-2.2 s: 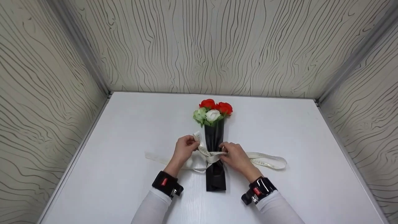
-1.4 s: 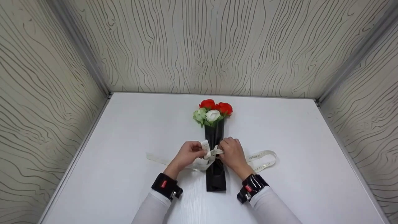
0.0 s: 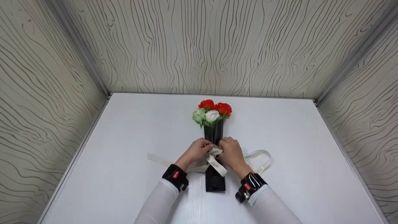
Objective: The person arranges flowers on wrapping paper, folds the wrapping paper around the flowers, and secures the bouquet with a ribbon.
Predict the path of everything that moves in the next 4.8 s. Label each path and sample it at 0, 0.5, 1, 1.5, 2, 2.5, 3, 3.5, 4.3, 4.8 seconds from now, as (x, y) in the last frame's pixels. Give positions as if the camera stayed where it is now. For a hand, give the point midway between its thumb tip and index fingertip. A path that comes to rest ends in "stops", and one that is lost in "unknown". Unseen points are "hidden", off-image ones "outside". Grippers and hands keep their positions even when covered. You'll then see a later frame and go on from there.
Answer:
left hand: (218, 151) (216, 149) (216, 149) (210, 145) (203, 143) (198, 140) (194, 140) (190, 142) (183, 144) (182, 143)
right hand: (224, 154) (226, 150) (217, 163) (228, 158) (234, 153) (238, 147) (242, 144) (245, 144) (250, 148) (249, 150)

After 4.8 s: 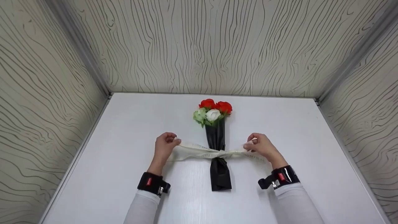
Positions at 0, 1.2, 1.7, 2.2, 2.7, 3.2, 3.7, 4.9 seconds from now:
left hand: (183, 143) (183, 143) (183, 143) (184, 142) (183, 145) (179, 149) (177, 150) (174, 151)
right hand: (250, 149) (255, 148) (257, 147) (257, 147) (259, 148) (263, 155) (267, 158) (271, 160)

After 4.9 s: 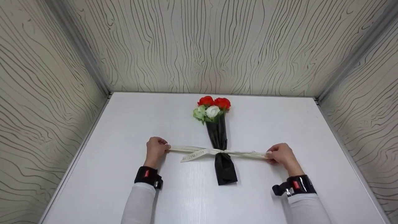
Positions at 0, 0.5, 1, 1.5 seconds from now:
left hand: (173, 150) (178, 138) (189, 133) (190, 130)
right hand: (271, 159) (267, 147) (254, 128) (256, 125)

